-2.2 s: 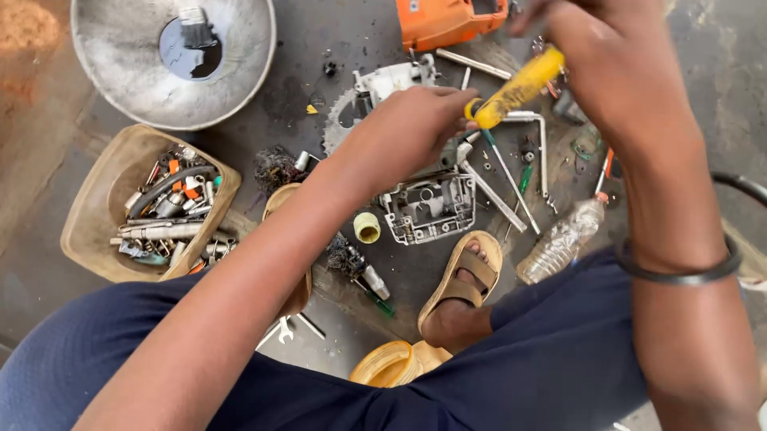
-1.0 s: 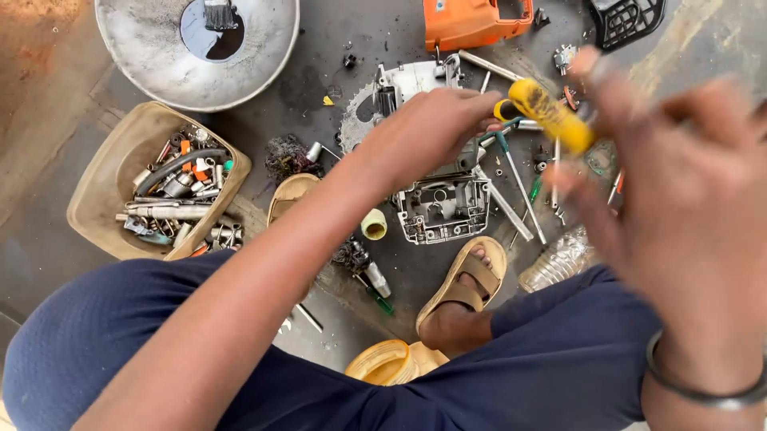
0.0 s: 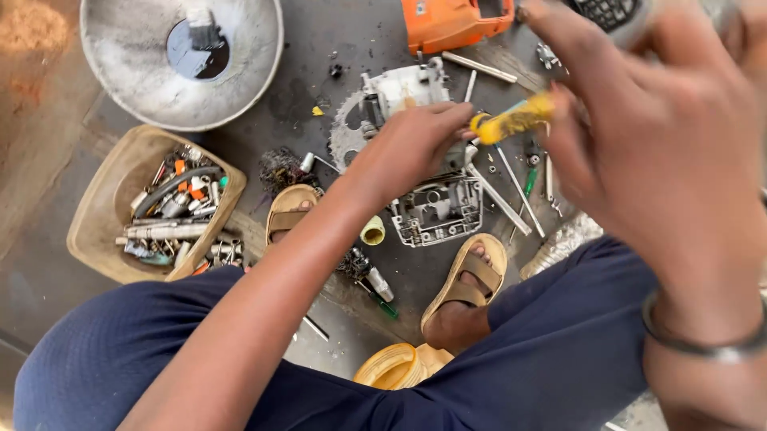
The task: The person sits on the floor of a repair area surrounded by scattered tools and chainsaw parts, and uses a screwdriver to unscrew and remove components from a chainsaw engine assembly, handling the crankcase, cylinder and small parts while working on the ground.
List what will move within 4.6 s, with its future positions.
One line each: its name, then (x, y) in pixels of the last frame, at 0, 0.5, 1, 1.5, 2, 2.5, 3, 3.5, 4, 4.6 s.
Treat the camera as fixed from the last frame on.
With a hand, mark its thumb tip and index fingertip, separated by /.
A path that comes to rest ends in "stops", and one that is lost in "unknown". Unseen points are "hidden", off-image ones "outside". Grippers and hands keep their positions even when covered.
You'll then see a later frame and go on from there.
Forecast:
yellow T-handle screwdriver: (515, 120) (513, 138) (487, 129) (533, 109) (540, 138) (539, 154) (534, 134) outside (747, 244) (743, 220)
chainsaw engine assembly: (419, 158) (420, 163) (428, 165) (431, 162) (436, 158) (431, 159) (431, 158) (421, 156) stops
left hand: (467, 137)/(463, 123) (470, 145)/(469, 130) (474, 145)/(486, 131) (475, 144)/(482, 130) (486, 143)/(484, 129) (470, 144)/(475, 122) (466, 140)/(463, 118) (542, 305)/(556, 299) (519, 221)/(519, 219) (545, 201)/(546, 196)
right hand: (553, 138)/(520, 76) (539, 156)/(531, 74) (482, 142)/(451, 87) (489, 97)/(494, 98) (649, 98)/(584, 50) (598, 151)/(542, 119) (654, 111)/(519, 53) outside (702, 216)/(725, 198) (701, 208)/(715, 179)

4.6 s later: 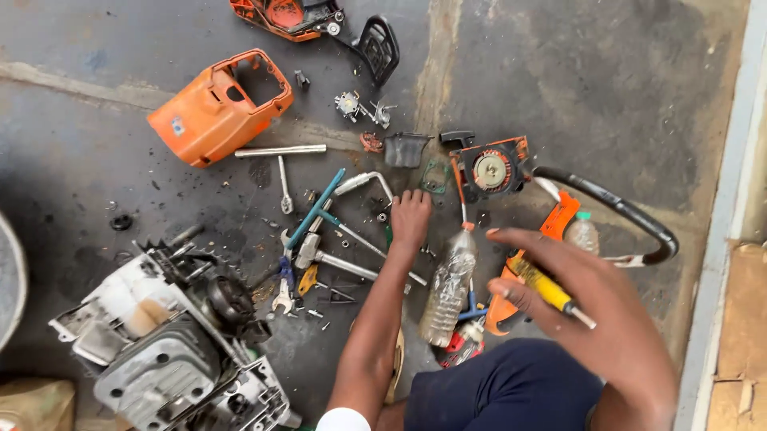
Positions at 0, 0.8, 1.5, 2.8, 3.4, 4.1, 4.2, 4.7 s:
yellow T-handle screwdriver: (542, 284) (596, 312) (404, 417) outside outside (226, 426) outside outside
chainsaw engine assembly: (162, 359) (162, 359) (162, 359) (162, 359) (152, 383) (177, 343) (178, 348) (161, 378)
left hand: (426, 207)/(424, 201) (388, 340)/(394, 344) outside outside (202, 375)/(195, 353) (258, 334)/(255, 354) (253, 337)/(254, 350) (249, 349)/(242, 362)
right hand: (498, 286)/(501, 232) (522, 301)/(512, 270) (448, 380)/(396, 407) outside outside outside/(189, 424) outside/(175, 424) outside

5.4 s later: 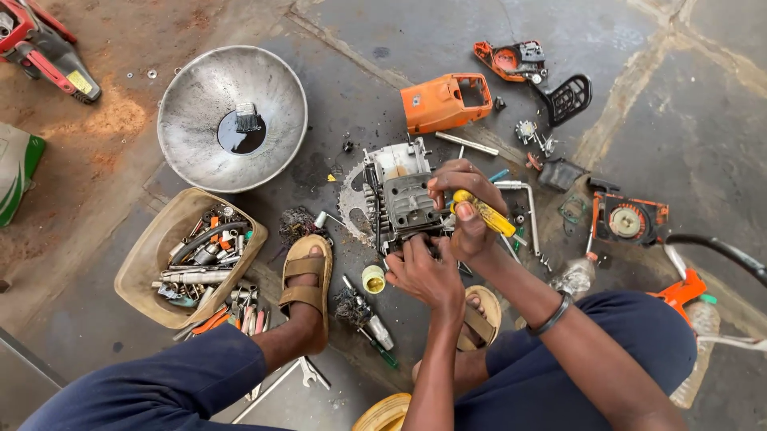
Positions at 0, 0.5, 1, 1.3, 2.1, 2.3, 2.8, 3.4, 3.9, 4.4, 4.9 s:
yellow T-handle screwdriver: (485, 214) (484, 212) (483, 208) (479, 216) (441, 223) (473, 222) (460, 217) (465, 213) (453, 220) (441, 190) (472, 223)
chainsaw engine assembly: (410, 207) (410, 206) (413, 202) (429, 206) (416, 200) (404, 201) (403, 202) (402, 209) (393, 205) (402, 200) (397, 209)
left hand: (444, 240)/(429, 242) (436, 235)/(423, 231) (435, 243)/(423, 236) (422, 243)/(407, 231) (441, 239)/(450, 224) (441, 238)/(451, 224) (446, 234)/(455, 211) (441, 218)/(436, 216) (435, 216)/(435, 208) (437, 224)/(440, 215) (425, 240)/(427, 220)
right hand: (465, 203)/(437, 183) (463, 201)/(433, 183) (462, 197)/(436, 178) (456, 206)/(432, 174) (426, 227)/(462, 220) (448, 210)/(452, 209) (418, 248)/(420, 224) (455, 180)/(426, 209) (409, 177)/(403, 140) (415, 262)/(391, 200) (456, 276)/(444, 224)

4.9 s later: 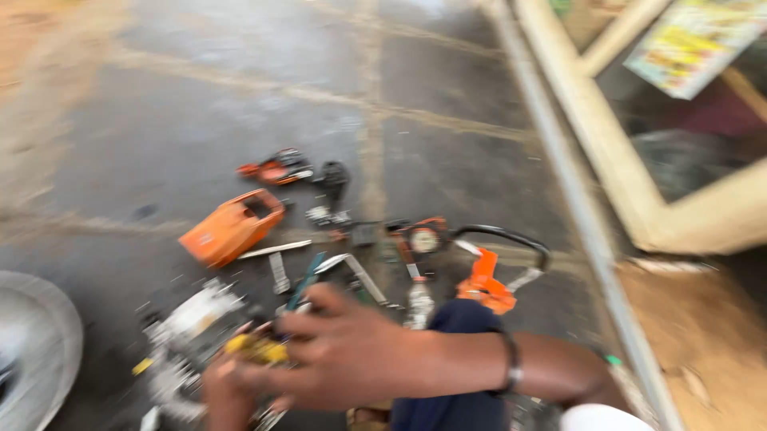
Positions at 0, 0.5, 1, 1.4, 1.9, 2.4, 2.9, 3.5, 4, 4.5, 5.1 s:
yellow T-handle screwdriver: (260, 350) (274, 354) (286, 357) (259, 394) (323, 345) hidden hidden (270, 309) (293, 323) (300, 265) (284, 294)
chainsaw engine assembly: (210, 353) (212, 349) (215, 346) (235, 361) (237, 384) (226, 383) (226, 368) (226, 335) (229, 338) (232, 338) (225, 345)

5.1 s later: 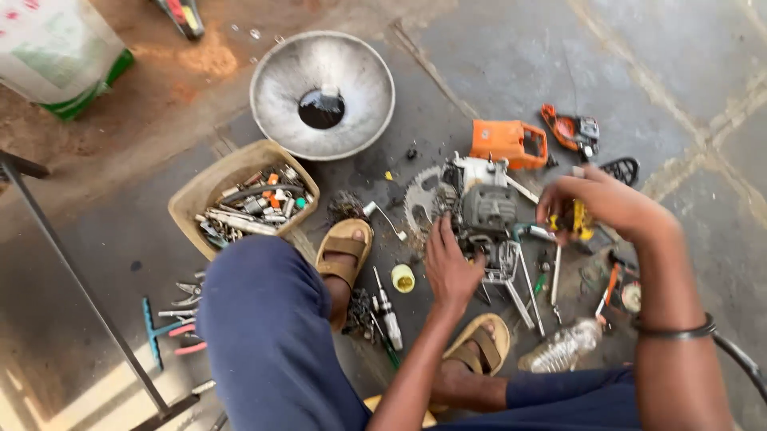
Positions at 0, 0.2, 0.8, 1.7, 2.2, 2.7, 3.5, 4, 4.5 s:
yellow T-handle screwdriver: (579, 218) (579, 244) (586, 233) (558, 264) (551, 231) (509, 254) hidden hidden (717, 333)
chainsaw engine assembly: (484, 215) (490, 217) (491, 215) (484, 231) (473, 222) (473, 225) (478, 229) (480, 222) (449, 224)
left hand: (478, 252)/(444, 214) (480, 254)/(450, 218) (479, 248)/(451, 214) (473, 264)/(444, 228) (466, 254)/(437, 223) (465, 257)/(440, 224) (467, 263)/(441, 227) (467, 253)/(438, 223) (525, 337)/(524, 333)
right hand: (533, 185)/(542, 201) (516, 183)/(519, 185) (559, 174)/(539, 170) (542, 255)/(571, 242) (559, 199)/(537, 210) (520, 231)/(537, 243) (520, 214)/(515, 209) (550, 223)/(526, 224) (696, 304)/(694, 302)

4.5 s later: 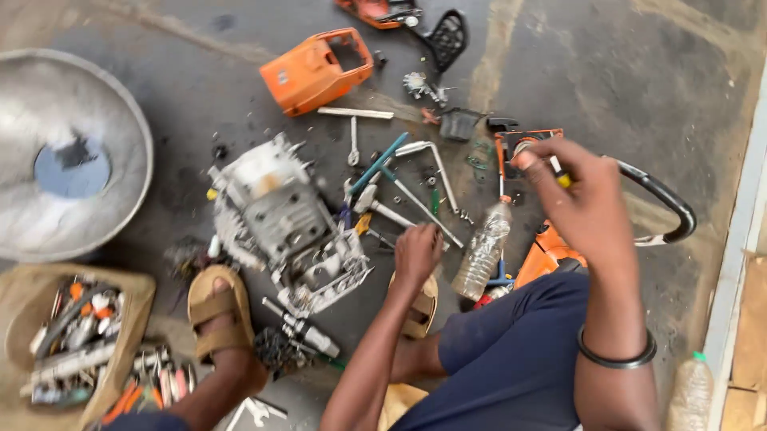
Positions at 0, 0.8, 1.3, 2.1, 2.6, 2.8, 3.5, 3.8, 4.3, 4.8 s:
yellow T-handle screwdriver: (561, 177) (573, 184) (581, 179) (563, 172) (548, 173) (563, 163) (606, 179) (640, 223) (552, 250) (532, 270)
left hand: (442, 241)/(440, 238) (435, 222)/(430, 218) (435, 224)/(438, 215) (412, 204)/(418, 200) (417, 212)/(414, 215) (418, 204)/(420, 202) (441, 221)/(437, 199) (426, 272)/(419, 260) (373, 326)/(367, 313) (360, 335)/(353, 325)
right hand: (529, 159)/(530, 154) (536, 165)/(532, 160) (544, 155)/(540, 153) (524, 158)/(522, 152) (508, 157)/(505, 153) (523, 146)/(514, 148) (593, 139)/(569, 160) (674, 160)/(626, 204) (565, 199)/(528, 248) (543, 236)/(513, 271)

